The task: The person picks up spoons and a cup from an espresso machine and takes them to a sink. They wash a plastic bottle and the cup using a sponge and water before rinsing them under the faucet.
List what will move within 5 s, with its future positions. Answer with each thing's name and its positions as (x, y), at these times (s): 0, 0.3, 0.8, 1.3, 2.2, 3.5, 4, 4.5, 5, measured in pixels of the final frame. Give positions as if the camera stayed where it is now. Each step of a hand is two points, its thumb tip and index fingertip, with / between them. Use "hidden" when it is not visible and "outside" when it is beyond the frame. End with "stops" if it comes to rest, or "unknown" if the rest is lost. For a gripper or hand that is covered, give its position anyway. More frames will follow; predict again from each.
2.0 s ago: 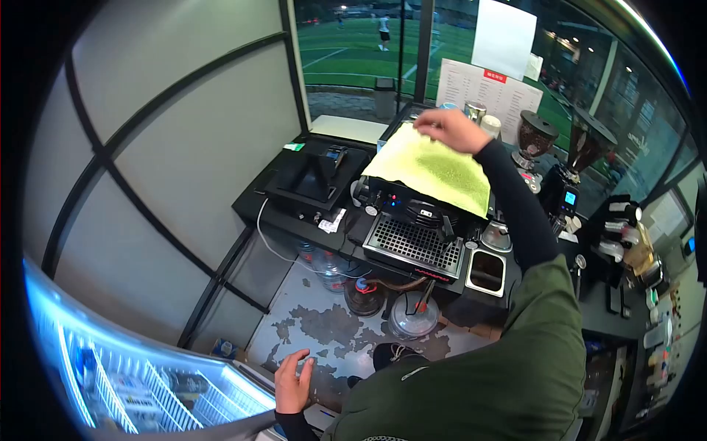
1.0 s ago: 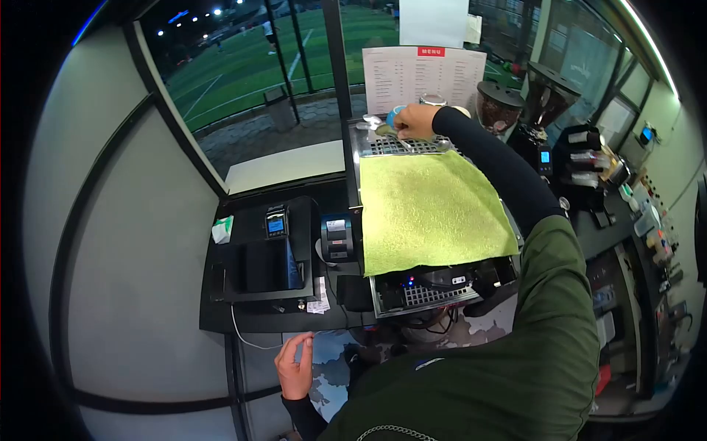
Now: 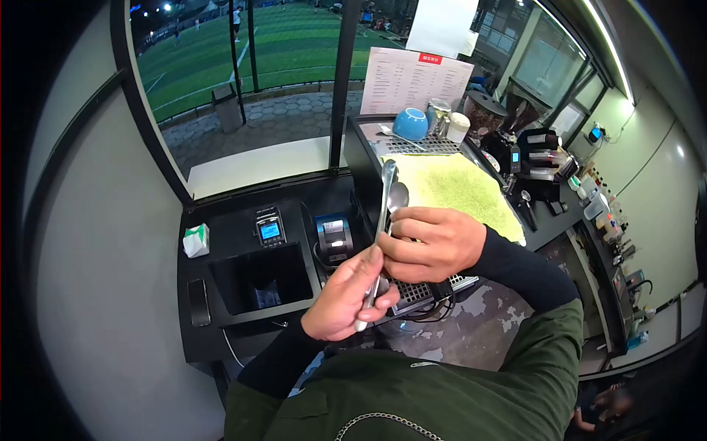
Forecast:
bunch of metal spoons: (384, 226) (376, 231) (351, 233) (317, 219) (263, 249) (320, 293) (314, 273) (340, 282) (359, 281)
left hand: (377, 250)/(397, 263) (377, 261)/(392, 258) (360, 274)/(375, 272) (323, 247)/(338, 243) (288, 256)/(303, 250) (292, 302)/(296, 277) (300, 304)/(322, 306) (344, 311)/(356, 320) (363, 315)/(365, 312)
right hand: (400, 263)/(398, 255) (412, 241)/(404, 237) (463, 174)/(454, 158) (408, 226)/(398, 236) (437, 257)/(401, 253) (350, 309)/(337, 302) (352, 295)/(340, 297) (353, 296)/(338, 297) (365, 300)/(353, 295)

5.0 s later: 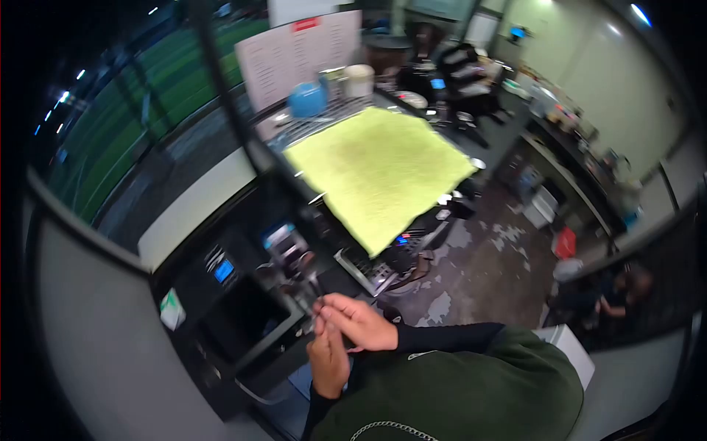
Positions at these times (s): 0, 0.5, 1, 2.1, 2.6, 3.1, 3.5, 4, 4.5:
bunch of metal spoons: (313, 293) (468, 244) (561, 273) (589, 190) (597, 163) (594, 149) (596, 123) (582, 124) hidden
left hand: (331, 326)/(334, 319) (475, 294)/(464, 283) (572, 259)/(563, 250) (585, 170)/(585, 174) (590, 153)/(589, 155) (584, 147)/(583, 150) (584, 130)/(583, 133) (573, 127)/(573, 132) (574, 125)/(573, 129)
right hand: (325, 312)/(313, 310) (479, 272)/(466, 264) (560, 287)/(553, 292) (593, 198)/(588, 198) (604, 167)/(601, 167) (602, 147)/(600, 147) (601, 124)/(600, 125) (584, 122)/(584, 123) (581, 122)/(582, 123)

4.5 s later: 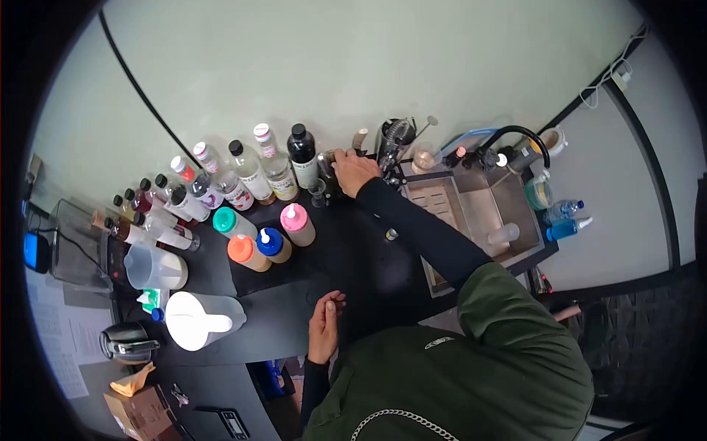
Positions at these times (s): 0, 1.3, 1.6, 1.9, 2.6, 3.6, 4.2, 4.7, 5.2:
left hand: (330, 302)/(339, 293) (482, 396)/(463, 396) (493, 438)/outside outside outside unknown
right hand: (336, 165)/(341, 160) (467, 391)/(459, 394) outside/(500, 440) outside outside outside outside outside outside

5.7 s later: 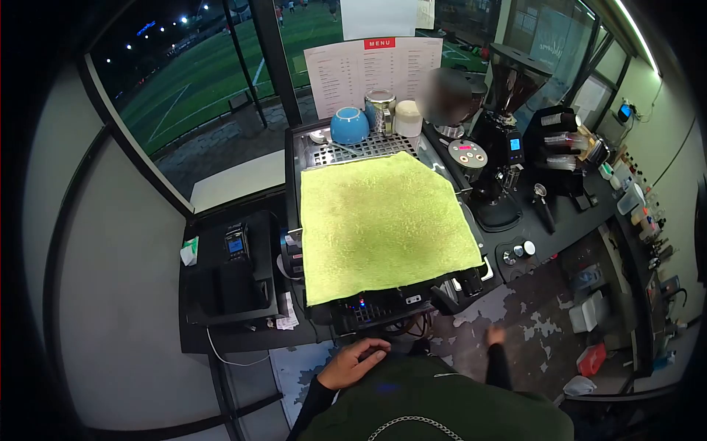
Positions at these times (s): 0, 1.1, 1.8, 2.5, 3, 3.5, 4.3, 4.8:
white cup: (408, 118) (415, 118) (263, 321) (282, 393) (283, 366) (369, 382) (590, 359) (627, 290)
steel milk pitcher: (380, 112) (380, 112) (380, 112) (388, 97) (434, 167) (563, 282) (623, 354) (662, 305)
left hand: (383, 356)/(387, 346) (346, 392)/(353, 373) (291, 337)/(245, 297) (303, 411)/(277, 371) (299, 392)/(289, 342) (370, 418)/(387, 364) (593, 377)/(593, 353) (628, 306)/(632, 290)
right hand: (488, 324)/(490, 331) (417, 116)/(418, 105) (318, 223)/(292, 169) (375, 99)/(394, 76) (424, 182)/(450, 128) (536, 307)/(568, 253) (625, 362)/(621, 345) (650, 308)/(663, 312)

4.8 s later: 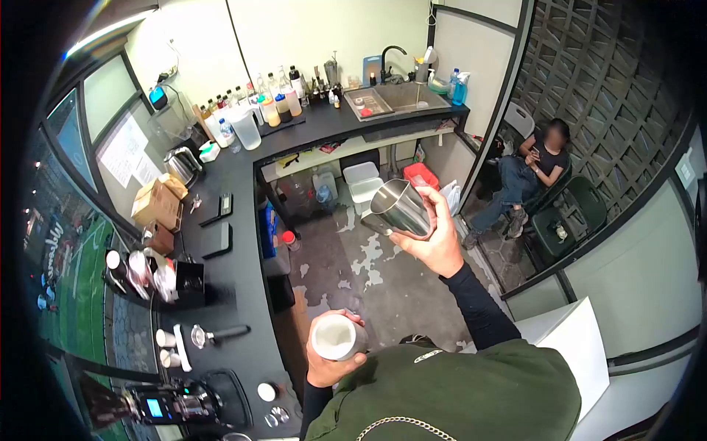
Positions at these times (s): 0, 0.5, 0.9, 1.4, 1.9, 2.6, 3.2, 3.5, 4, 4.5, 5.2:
white cup: (337, 337) (284, 246) (269, 158) (239, 174) (214, 157) stops
steel milk pitcher: (401, 209) (333, 183) (298, 130) (284, 139) (247, 137) (229, 154) stops
left hand: (368, 356)/(340, 313) (301, 252)/(283, 232) (282, 154)/(262, 151) (242, 169)/(230, 175) (219, 153)/(206, 158) (242, 173)/(236, 179) (284, 162)/(272, 179) (328, 206)/(320, 210) (426, 284)/(423, 289) (481, 422)/(459, 408) outside
right hand: (393, 242)/(416, 190) (351, 176)/(335, 181) (306, 127)/(294, 137) (288, 144)/(287, 143) (250, 145)/(254, 136) (239, 160)/(238, 154) (258, 166)/(259, 190) (348, 206)/(358, 218) (410, 302)/(405, 335) outside unknown

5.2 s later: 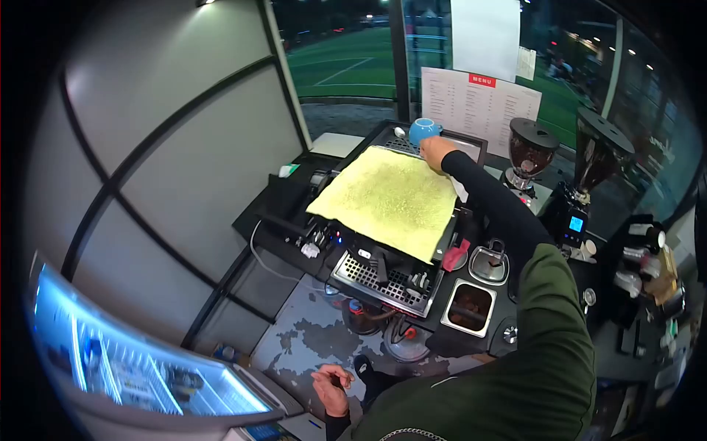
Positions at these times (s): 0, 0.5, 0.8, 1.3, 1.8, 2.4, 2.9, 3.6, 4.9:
pair of long metal spoons: (404, 139) (394, 138) (396, 134) (320, 117) (277, 195) (263, 269) (256, 260) (449, 371) hidden
blue cup: (424, 132) (424, 132) (424, 132) (424, 132) (424, 132) (424, 132) (418, 118) (580, 400) (640, 412)
left hand: (310, 376)/(342, 374) (247, 261)/(275, 274) (250, 259)/(285, 274) (258, 232)/(268, 235) (264, 222)/(285, 242) (266, 277)/(266, 286) (250, 272)/(265, 286) (462, 379)/(447, 393) unknown
right hand: (422, 154)/(426, 153) (409, 146)/(412, 143) (405, 138)/(410, 138) (318, 135)/(326, 138) (276, 185)/(272, 206) (379, 107)/(400, 84) (402, 118)/(424, 106) (605, 404)/(589, 384) unknown

